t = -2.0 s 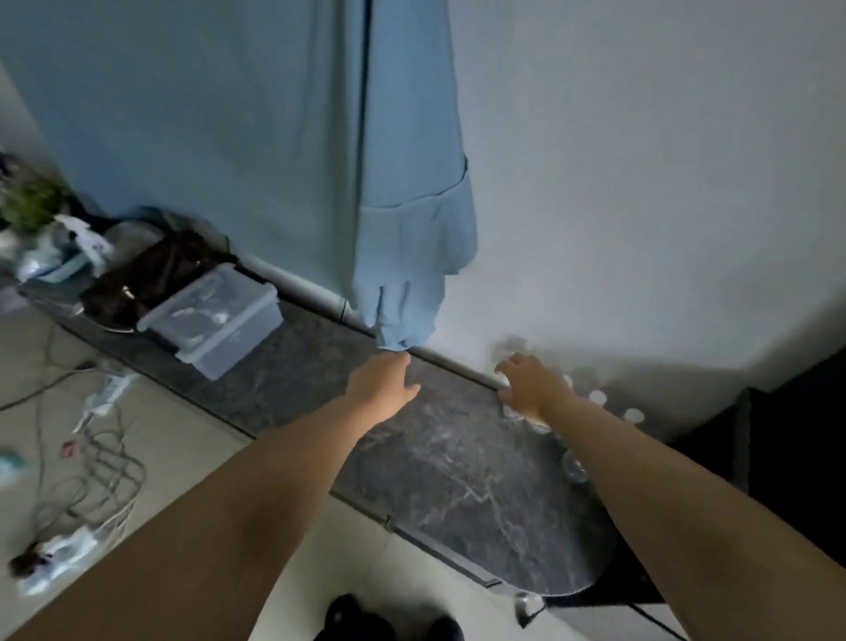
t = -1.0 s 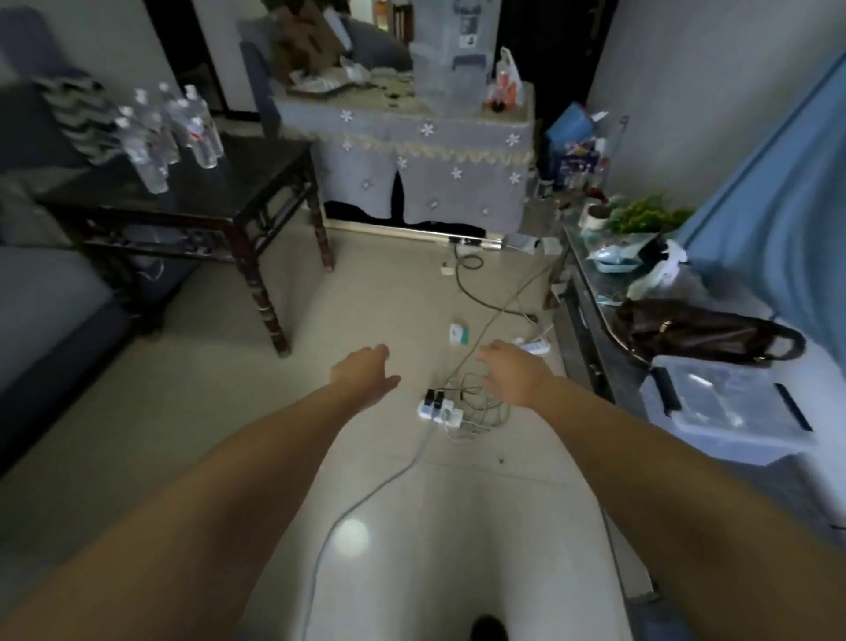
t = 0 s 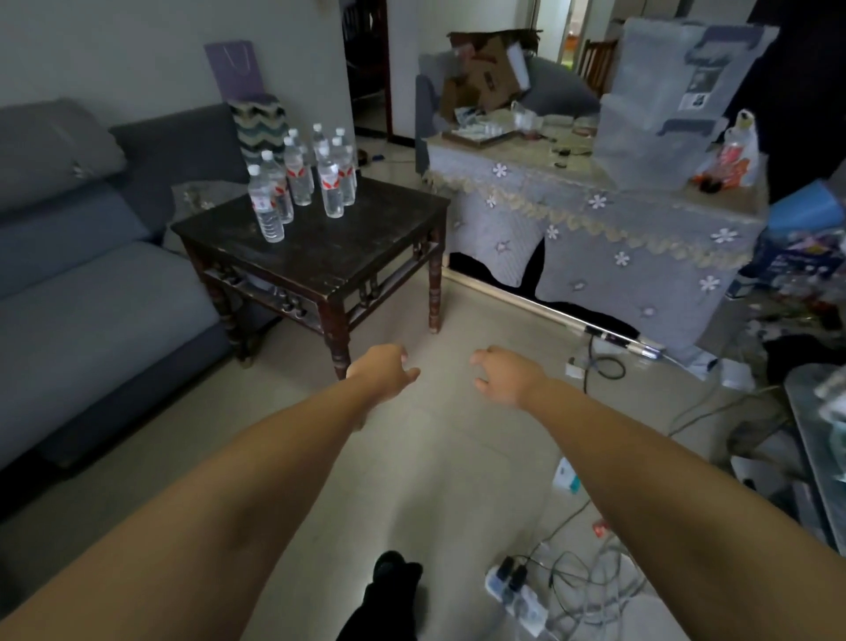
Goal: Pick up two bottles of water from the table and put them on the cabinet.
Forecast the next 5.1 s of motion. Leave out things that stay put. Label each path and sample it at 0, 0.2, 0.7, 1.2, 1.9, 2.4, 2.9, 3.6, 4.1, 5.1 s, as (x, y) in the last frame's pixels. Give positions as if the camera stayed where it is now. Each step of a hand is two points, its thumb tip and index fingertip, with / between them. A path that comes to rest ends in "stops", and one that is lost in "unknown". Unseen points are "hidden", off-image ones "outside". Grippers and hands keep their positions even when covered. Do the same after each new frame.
clear water bottle with red label: (264, 205) (264, 205) (264, 205) (264, 205) (264, 205) (264, 204) (272, 201) (343, 191) (472, 194) (569, 279)
clear water bottle with red label: (276, 188) (276, 188) (276, 188) (276, 188) (276, 188) (276, 189) (284, 189) (373, 183) (512, 188) (565, 310)
left hand: (417, 368)/(404, 357) (411, 314)/(402, 307) (395, 235)/(386, 236) (371, 201)/(361, 206) (288, 212)/(266, 227) (282, 209)/(256, 211) (286, 206)/(267, 211) (355, 193)/(343, 197) (481, 206)/(477, 206) (559, 294)/(573, 299)
right hand: (476, 376)/(475, 357) (464, 318)/(463, 305) (441, 239)/(441, 236) (407, 191)/(403, 191) (316, 202)/(314, 200) (274, 203)/(282, 187) (281, 199)/(283, 196) (368, 193)/(370, 189) (500, 199)/(507, 199) (557, 309)/(572, 319)

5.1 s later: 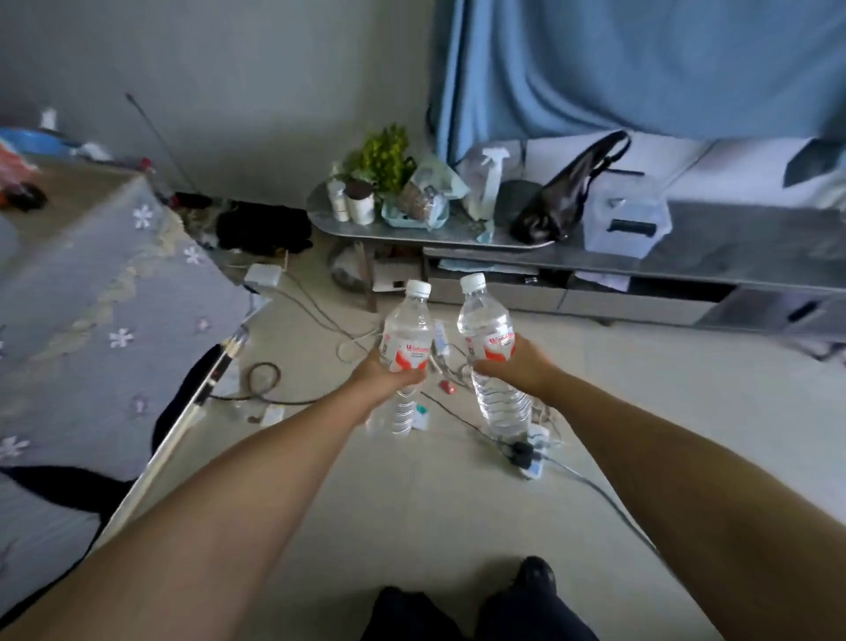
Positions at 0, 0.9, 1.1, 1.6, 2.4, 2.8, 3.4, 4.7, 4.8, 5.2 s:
clear water bottle with red label: (404, 357) (844, 350) outside outside outside outside outside outside stops
clear water bottle with red label: (492, 355) outside outside outside outside outside outside outside stops
left hand: (428, 372)/(410, 358) outside/(832, 356) outside outside outside outside outside outside outside outside
right hand: (471, 371)/(475, 353) outside outside outside outside outside outside outside outside outside

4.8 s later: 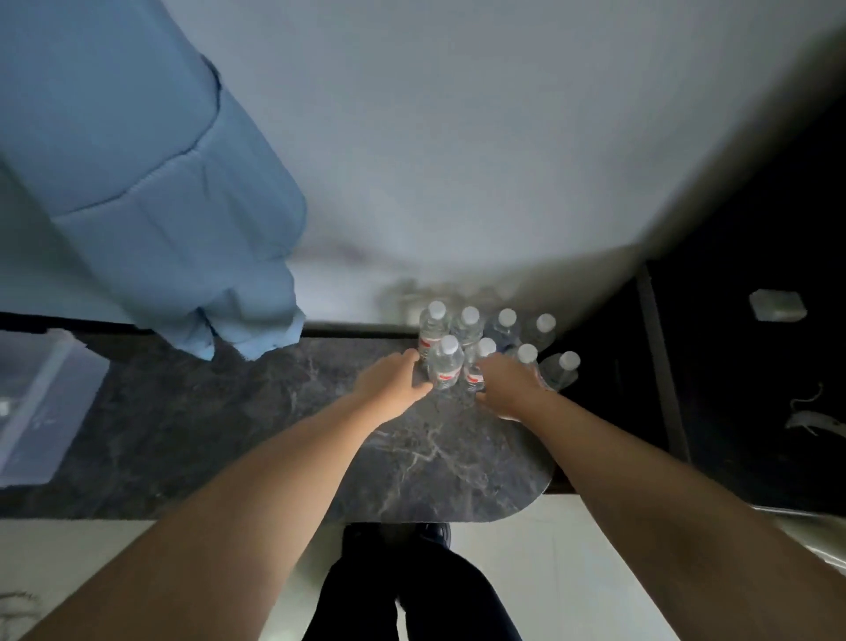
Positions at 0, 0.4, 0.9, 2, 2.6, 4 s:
left hand: (430, 379)/(414, 356) (277, 439)/(245, 404) outside unknown
right hand: (476, 389)/(477, 371) (344, 407)/(340, 375) outside unknown

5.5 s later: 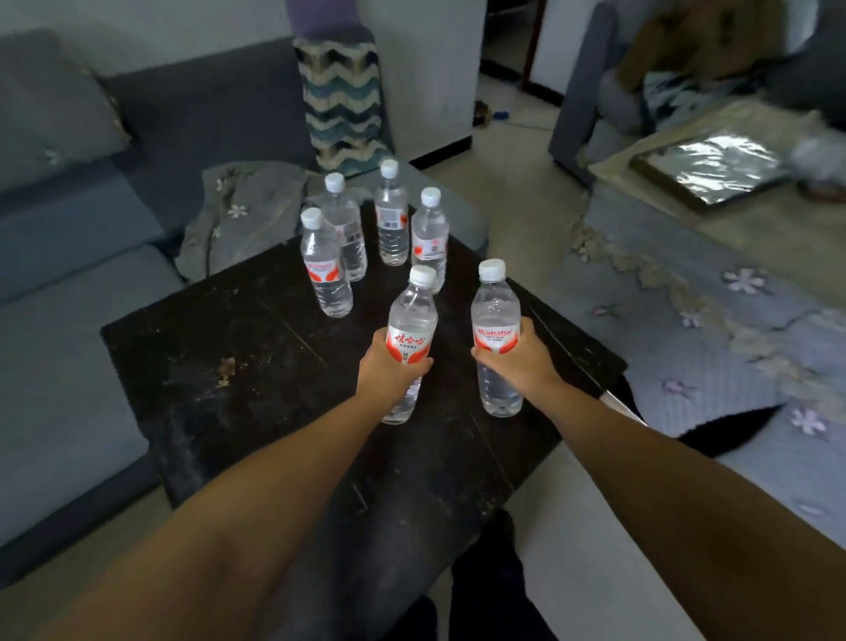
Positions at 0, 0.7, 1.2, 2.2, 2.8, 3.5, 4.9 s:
clear water bottle with red label: (408, 345) outside hidden hidden hidden hidden hidden
clear water bottle with red label: (497, 340) outside hidden hidden hidden hidden hidden
left hand: (430, 361)/(397, 332) outside unknown
right hand: (471, 352)/(503, 321) outside unknown

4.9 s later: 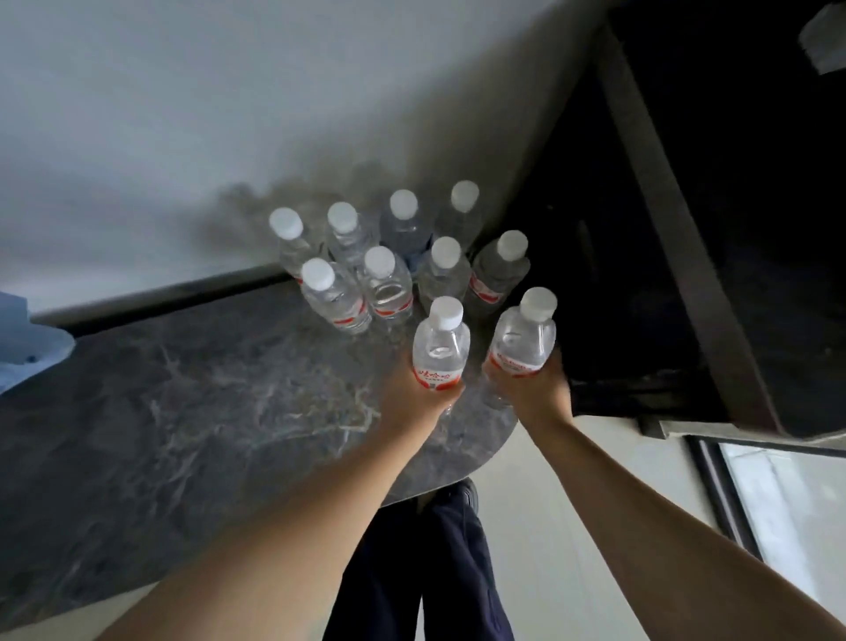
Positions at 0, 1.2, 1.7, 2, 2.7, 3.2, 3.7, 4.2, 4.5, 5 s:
clear water bottle with red label: (439, 353) (459, 338) (459, 338) hidden hidden hidden hidden hidden hidden hidden
clear water bottle with red label: (521, 342) (511, 320) (511, 320) hidden hidden hidden hidden hidden hidden hidden
left hand: (465, 386)/(441, 357) (460, 377)/(408, 305) (162, 476)/(108, 406) outside unknown
right hand: (484, 366)/(520, 347) (523, 346)/(582, 269) (351, 338)/(343, 284) outside unknown

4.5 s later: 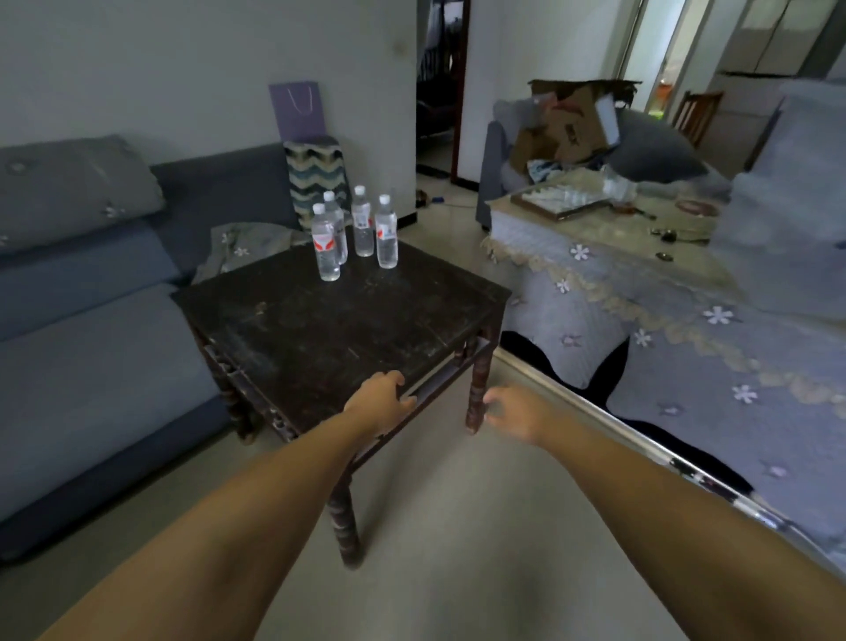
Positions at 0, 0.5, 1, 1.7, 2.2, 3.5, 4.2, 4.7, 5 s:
clear water bottle with red label: (325, 243) (325, 243) (325, 243) (320, 246) (336, 253) (608, 337) (787, 599) outside outside
clear water bottle with red label: (386, 233) (386, 233) (386, 233) (386, 234) (388, 240) (681, 382) outside outside hidden
left hand: (413, 397)/(399, 381) (388, 303)/(376, 299) (356, 259)/(346, 262) (341, 250)/(305, 249) (350, 257)/(327, 257) (612, 355)/(616, 351) (773, 627)/(805, 630) outside outside
right hand: (485, 417)/(487, 403) (440, 314)/(440, 309) (411, 262)/(414, 259) (374, 244)/(392, 234) (380, 249)/(392, 244) (652, 379)/(670, 389) outside outside outside

